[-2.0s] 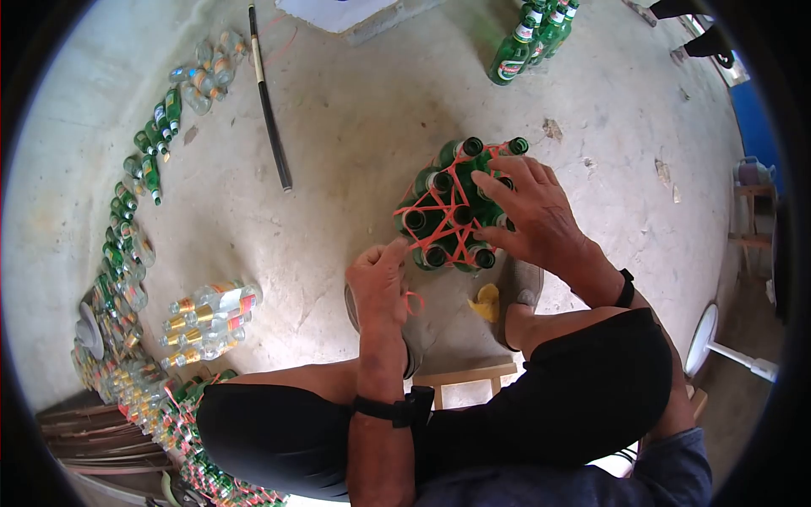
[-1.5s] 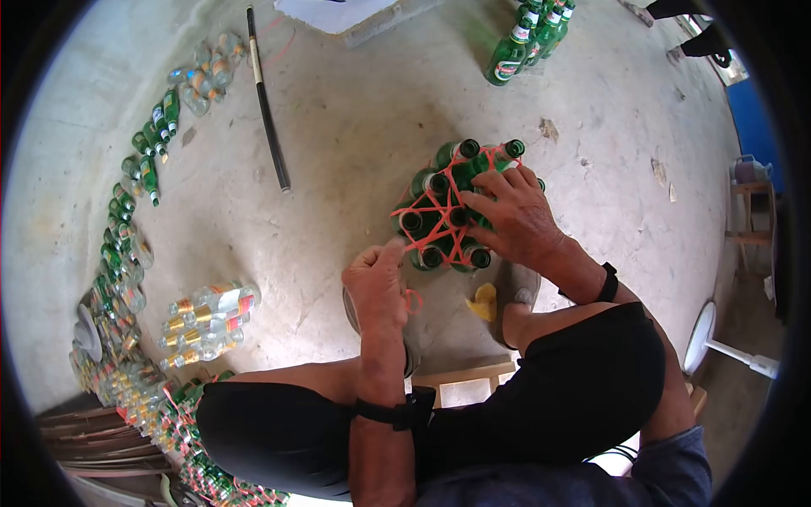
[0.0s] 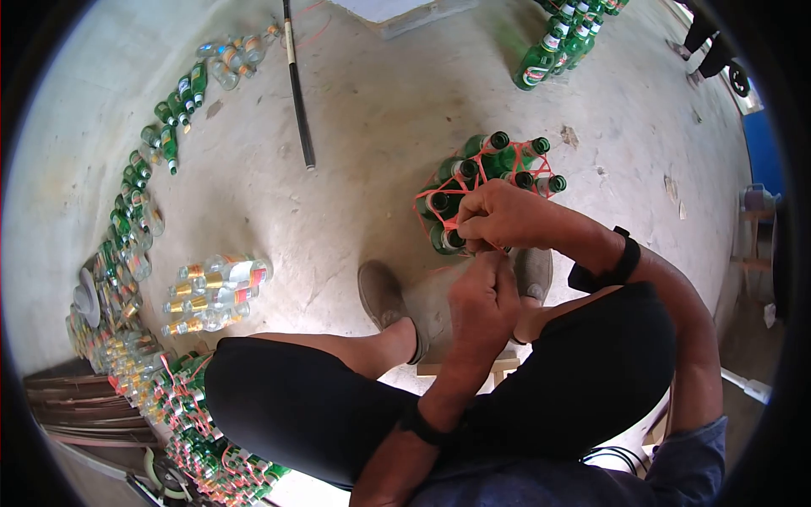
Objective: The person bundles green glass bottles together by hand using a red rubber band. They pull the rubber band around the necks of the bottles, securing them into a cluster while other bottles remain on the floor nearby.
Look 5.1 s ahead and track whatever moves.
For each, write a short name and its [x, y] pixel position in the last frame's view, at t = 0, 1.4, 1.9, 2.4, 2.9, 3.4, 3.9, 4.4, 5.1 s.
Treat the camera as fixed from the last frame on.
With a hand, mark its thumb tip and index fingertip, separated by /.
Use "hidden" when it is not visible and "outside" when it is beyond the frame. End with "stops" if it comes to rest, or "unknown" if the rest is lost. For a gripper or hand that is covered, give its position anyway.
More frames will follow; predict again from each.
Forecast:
red plastic binding band: [459, 218] [467, 207] [465, 209] [466, 210] [477, 214] [499, 204] [506, 195] [488, 193] [503, 205]
left hand: [502, 261]/[505, 262] [473, 221]/[456, 217] [470, 219]/[452, 210] [469, 219]/[451, 211] [460, 218]/[454, 214] stops
right hand: [461, 231]/[470, 240] [482, 210]/[487, 211] [487, 208]/[496, 212] [482, 212]/[486, 211] [484, 207]/[489, 205] [567, 197]/[577, 200] [608, 161]/[609, 159] [583, 182]/[578, 178] [616, 210]/[622, 198]

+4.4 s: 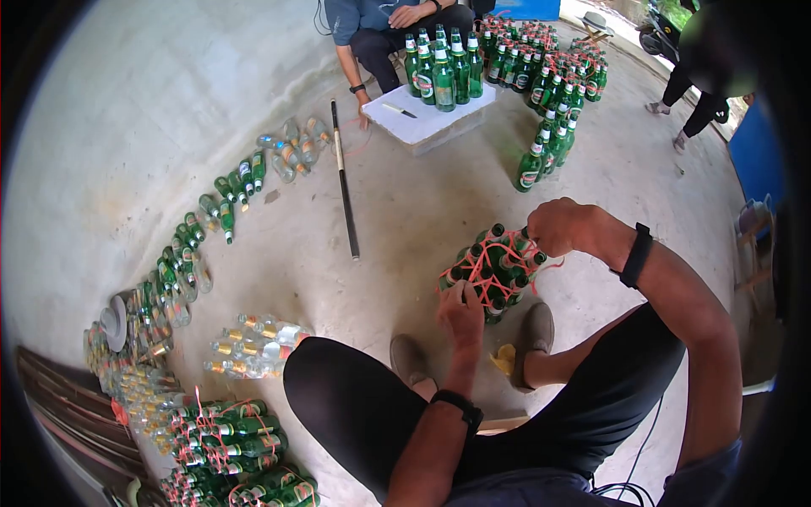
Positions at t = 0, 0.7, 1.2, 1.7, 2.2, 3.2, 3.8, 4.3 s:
red plastic binding band: [487, 264] [494, 267] [470, 274] [478, 287] [475, 276] [465, 283] stops
right hand: [547, 245]/[545, 244] [559, 250]/[565, 243] [482, 286]/[480, 281] [483, 277]/[479, 269] [487, 260]/[487, 259] [472, 282]/[473, 281] [472, 283]/[474, 282] [477, 290]/[473, 286]

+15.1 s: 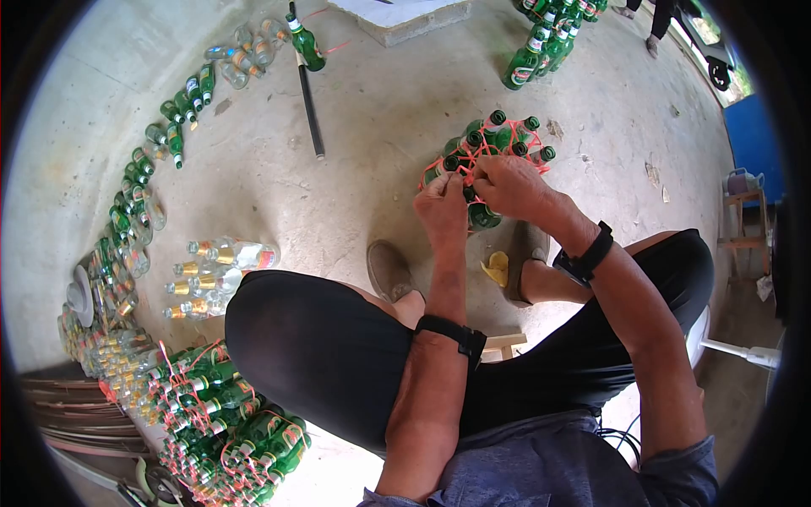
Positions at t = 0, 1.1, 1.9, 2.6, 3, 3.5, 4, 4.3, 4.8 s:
red plastic binding band: [468, 174] [463, 172] [465, 176] [467, 176] [467, 177] [464, 174] [463, 175] [434, 168] [483, 155]
left hand: [456, 176]/[458, 172] [460, 176]/[462, 171] [462, 177]/[462, 176] [457, 176]/[463, 176] [459, 177]/[461, 176] [459, 175]/[460, 174] [461, 176]/[461, 170] [460, 179]/[462, 182] [449, 199]/[442, 193]
right hand: [482, 181]/[488, 183] [463, 167]/[471, 171] [464, 171]/[471, 173] [472, 170]/[482, 181] [470, 170]/[473, 175] [464, 162]/[466, 169] [462, 160]/[470, 172] [445, 169]/[451, 174] [421, 204]/[424, 199]

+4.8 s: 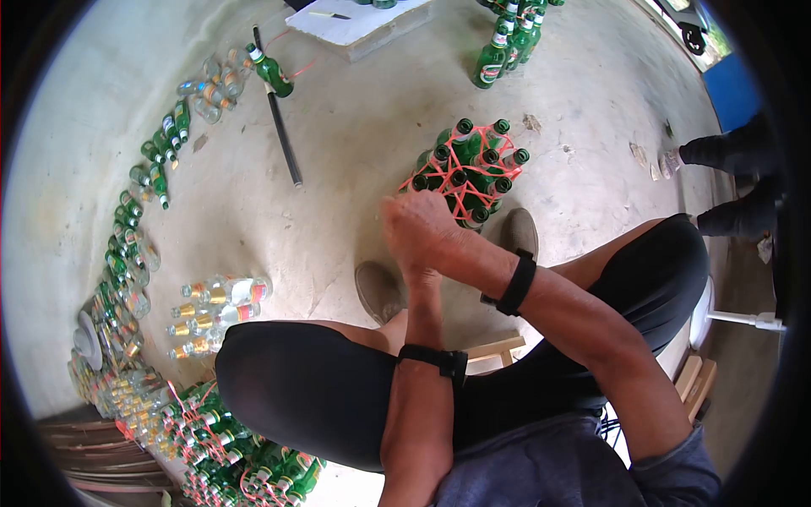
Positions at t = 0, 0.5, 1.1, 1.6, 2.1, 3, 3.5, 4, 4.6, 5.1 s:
red plastic binding band: [454, 167] [462, 168] [436, 186] [432, 187] [430, 176] [429, 176] [431, 177] [433, 178] [433, 176] [443, 185]
left hand: [426, 216]/[418, 210] [416, 216]/[415, 212] [407, 205]/[412, 224] [405, 206]/[412, 226] [399, 194]/[419, 213] [399, 204]/[412, 217] [424, 205]/[431, 209] stops
right hand: [393, 230]/[396, 224] [408, 210]/[405, 204] [439, 222]/[448, 209] [439, 223]/[445, 209] [441, 222]/[445, 207] [440, 221]/[446, 207] [446, 225]/[450, 210] [445, 230]/[448, 209] [454, 204]/[457, 190] [499, 174]/[499, 155]

